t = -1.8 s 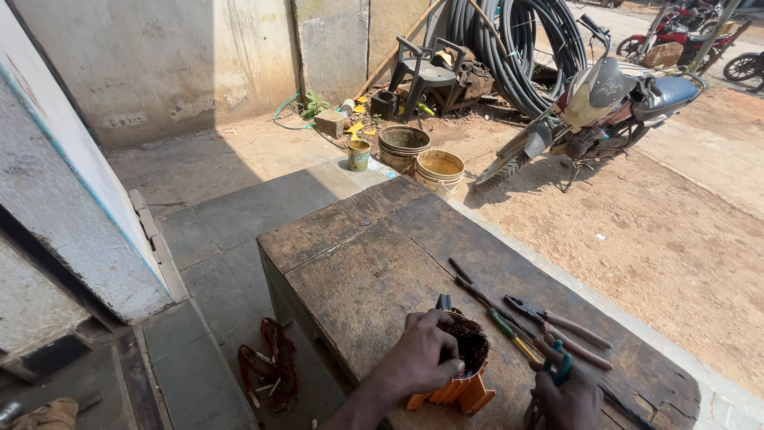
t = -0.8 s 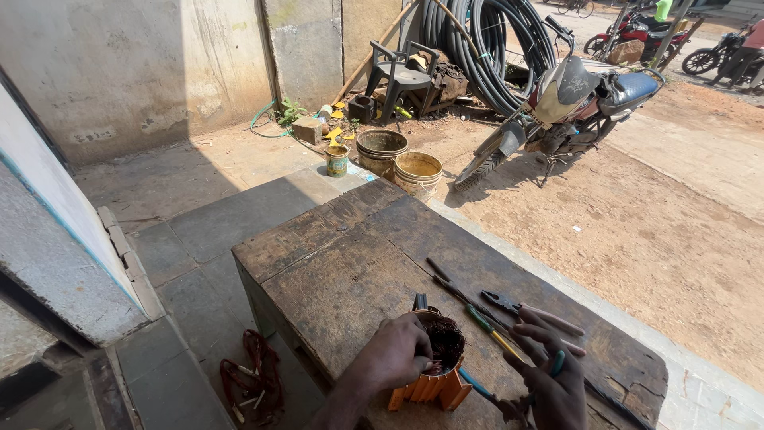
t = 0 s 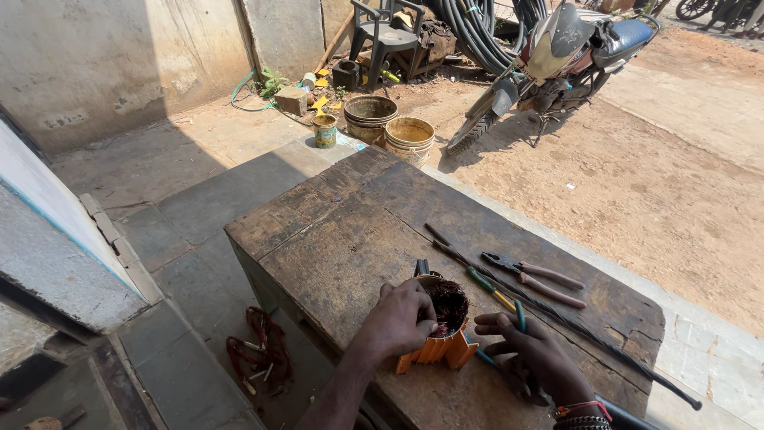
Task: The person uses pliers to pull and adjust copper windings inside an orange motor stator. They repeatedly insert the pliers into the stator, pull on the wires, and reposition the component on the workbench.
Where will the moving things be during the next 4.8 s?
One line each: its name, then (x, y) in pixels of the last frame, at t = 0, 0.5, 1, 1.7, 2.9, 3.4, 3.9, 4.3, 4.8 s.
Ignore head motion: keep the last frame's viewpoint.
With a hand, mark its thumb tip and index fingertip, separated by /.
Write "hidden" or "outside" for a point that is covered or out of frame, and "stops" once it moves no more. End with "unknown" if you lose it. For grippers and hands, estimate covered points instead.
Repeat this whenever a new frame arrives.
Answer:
orange motor stator with copper windings: (439, 322) (438, 329) (441, 331) (438, 337) (434, 331) (465, 309) stops
teal-handled cutting pliers: (506, 346) (570, 315) (516, 340) (480, 322) (488, 340) (480, 380) stops
left hand: (430, 333)/(425, 327) (431, 337)/(428, 334) (432, 340)/(427, 337) (439, 332)/(449, 307) (422, 386)/(390, 302) (457, 309)/(439, 265) (444, 261)/(464, 261) (439, 258)/(463, 261) (435, 264)/(458, 264)
right hand: (501, 316)/(484, 324) (620, 327)/(628, 302) (525, 345)/(502, 312) (461, 367)/(446, 321) (477, 334)/(484, 322) (480, 330)/(511, 281) (485, 330)/(499, 303) stops

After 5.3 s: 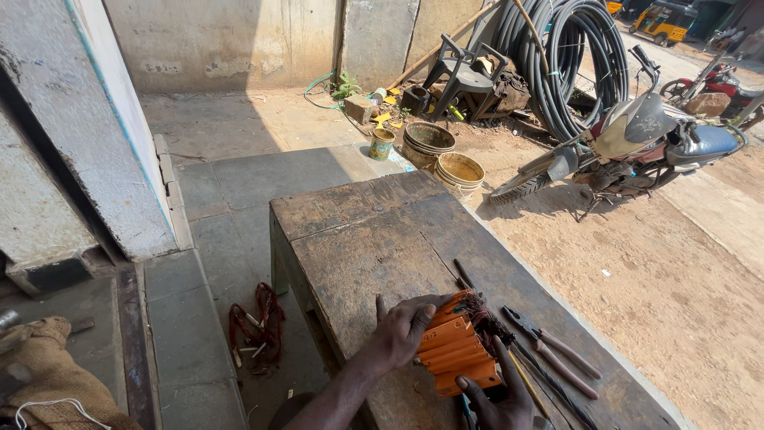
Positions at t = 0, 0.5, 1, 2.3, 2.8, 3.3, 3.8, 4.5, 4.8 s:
orange motor stator with copper windings: (461, 345) (443, 339) (451, 345) (452, 345) (451, 347) (453, 345) (456, 344) (451, 347) (452, 349)
teal-handled cutting pliers: (468, 413) (468, 413) (490, 384) (499, 321) (495, 322) (533, 359) (512, 378) (514, 326) (500, 326)
left hand: (430, 304)/(446, 297) (391, 320)/(400, 299) (448, 352)/(437, 335) (433, 350)/(443, 343) (434, 352)/(444, 343) (451, 352)/(438, 349) (460, 351)/(445, 340) (437, 343)/(441, 333) (437, 346)/(440, 331)
right hand: (462, 373)/(498, 334) (484, 374)/(489, 356) (469, 403)/(489, 392) (504, 349)/(521, 312) (533, 313)/(542, 288) (579, 335)/(597, 349) (523, 375)/(520, 367) (509, 347)/(527, 312) (512, 328)/(527, 306)

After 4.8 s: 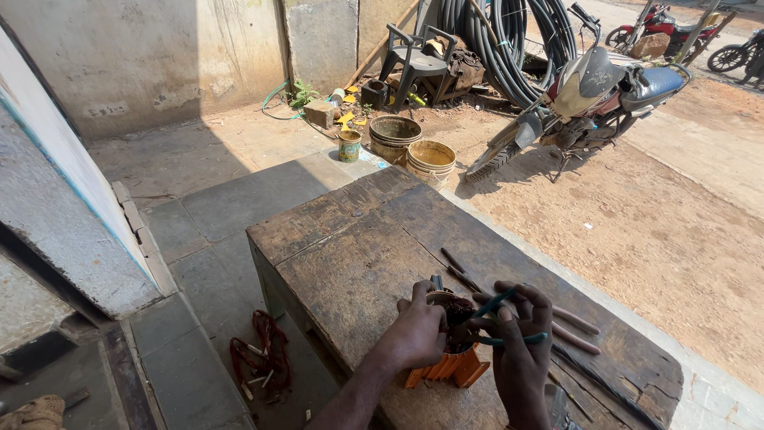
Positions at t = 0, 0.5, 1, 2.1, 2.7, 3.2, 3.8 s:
teal-handled cutting pliers: (492, 325) (543, 339) (457, 311) (544, 366) (493, 325) (487, 313) (562, 332)
left hand: (436, 345)/(437, 330) (444, 349)/(439, 340) (432, 335)/(446, 304) (443, 348)/(439, 337) (437, 347)/(435, 335) (435, 345)/(436, 332) (447, 351)/(440, 345)
right hand: (504, 315)/(515, 291) (519, 302)/(533, 300) (446, 331)/(457, 292) (544, 360)/(537, 331) (488, 343)/(506, 294) (492, 330)/(501, 282) (529, 300)/(544, 291)

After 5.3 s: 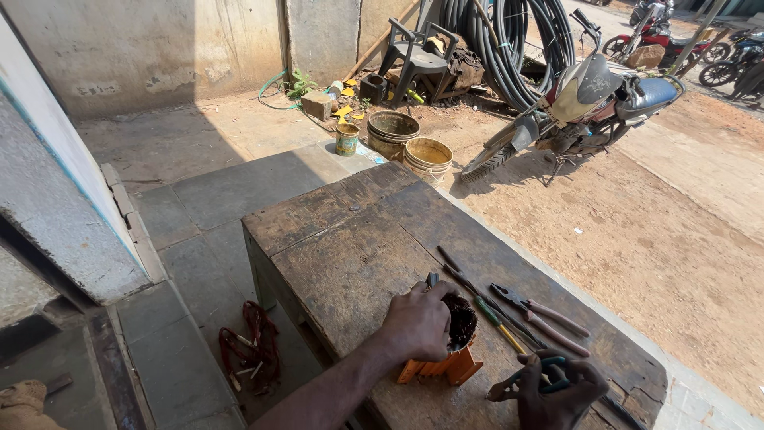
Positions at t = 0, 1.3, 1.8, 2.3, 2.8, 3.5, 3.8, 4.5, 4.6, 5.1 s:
teal-handled cutting pliers: (534, 380) (525, 343) (487, 321) (500, 333) (521, 377) (535, 365) (499, 323) (525, 335) (536, 346) (517, 377)
right hand: (535, 357)/(566, 360) (521, 360)/(565, 311) (487, 316)/(529, 271) (547, 309)/(519, 322) (527, 355)/(550, 362) (541, 376)/(572, 330) (499, 338)/(530, 291) (573, 327)/(578, 322) (576, 330)/(572, 343) (525, 373)/(529, 335)

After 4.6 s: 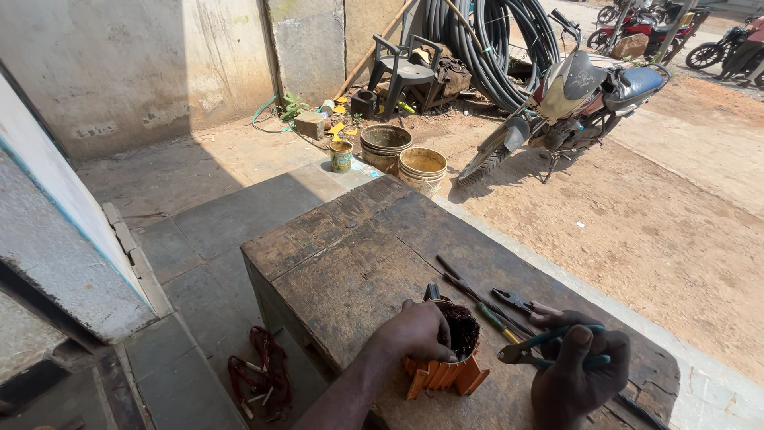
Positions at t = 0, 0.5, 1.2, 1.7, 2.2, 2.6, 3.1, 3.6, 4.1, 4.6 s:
orange motor stator with copper windings: (451, 351) (453, 348) (451, 349) (454, 348) (465, 345) (480, 366) (472, 371) (471, 365) (473, 363) (464, 349)
teal-handled cutting pliers: (544, 349) (529, 381) (500, 341) (567, 343) (506, 325) (526, 348) (526, 348) (526, 348) (526, 348) (507, 331)
left hand: (452, 365)/(442, 355) (443, 354)/(440, 355) (450, 362)/(444, 347) (446, 358)/(440, 348) (445, 336)/(453, 325) (467, 376)/(472, 363) (464, 385)/(455, 359) (461, 388)/(466, 345) (471, 375)/(454, 335) (443, 345)/(435, 322)
right hand: (581, 331)/(578, 344) (535, 378)/(536, 338) (511, 343)/(522, 310) (627, 331)/(629, 321) (504, 339)/(518, 291) (476, 398)/(489, 327) (488, 393)/(483, 335) (482, 387)/(484, 334) (485, 393)/(489, 334) (510, 374)/(510, 336)

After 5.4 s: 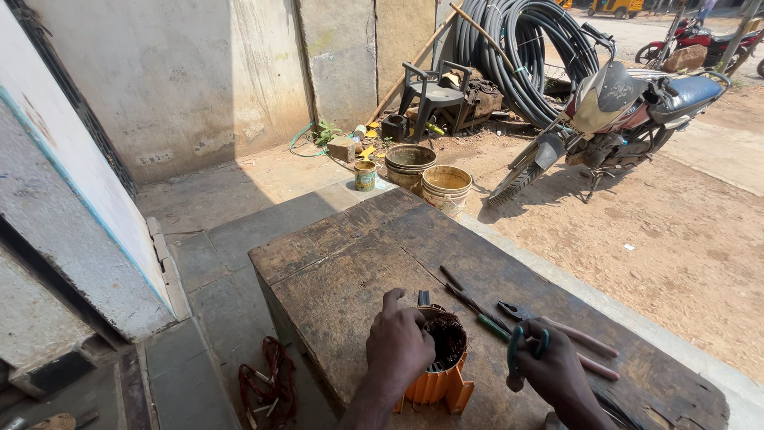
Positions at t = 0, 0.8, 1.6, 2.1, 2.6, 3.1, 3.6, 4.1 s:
orange motor stator with copper windings: (438, 356) (437, 352) (436, 358) (440, 363) (433, 360) (428, 365) (416, 363) (432, 377)
teal-handled cutting pliers: (523, 352) (502, 382) (415, 290) (445, 308) (483, 333) (527, 375) stops
left hand: (423, 342)/(415, 328) (423, 352)/(416, 325) (419, 344)/(414, 317) (422, 344)/(414, 328) (415, 342)/(407, 332) (407, 335)/(400, 312) (405, 359)/(396, 335) (414, 376)/(404, 348)
right hand: (513, 347)/(512, 346) (513, 398)/(497, 388) (439, 311)/(416, 257) (488, 269)/(500, 270) (481, 351)/(494, 324) (415, 323)/(424, 304) (428, 348)/(423, 313) outside/(499, 395)

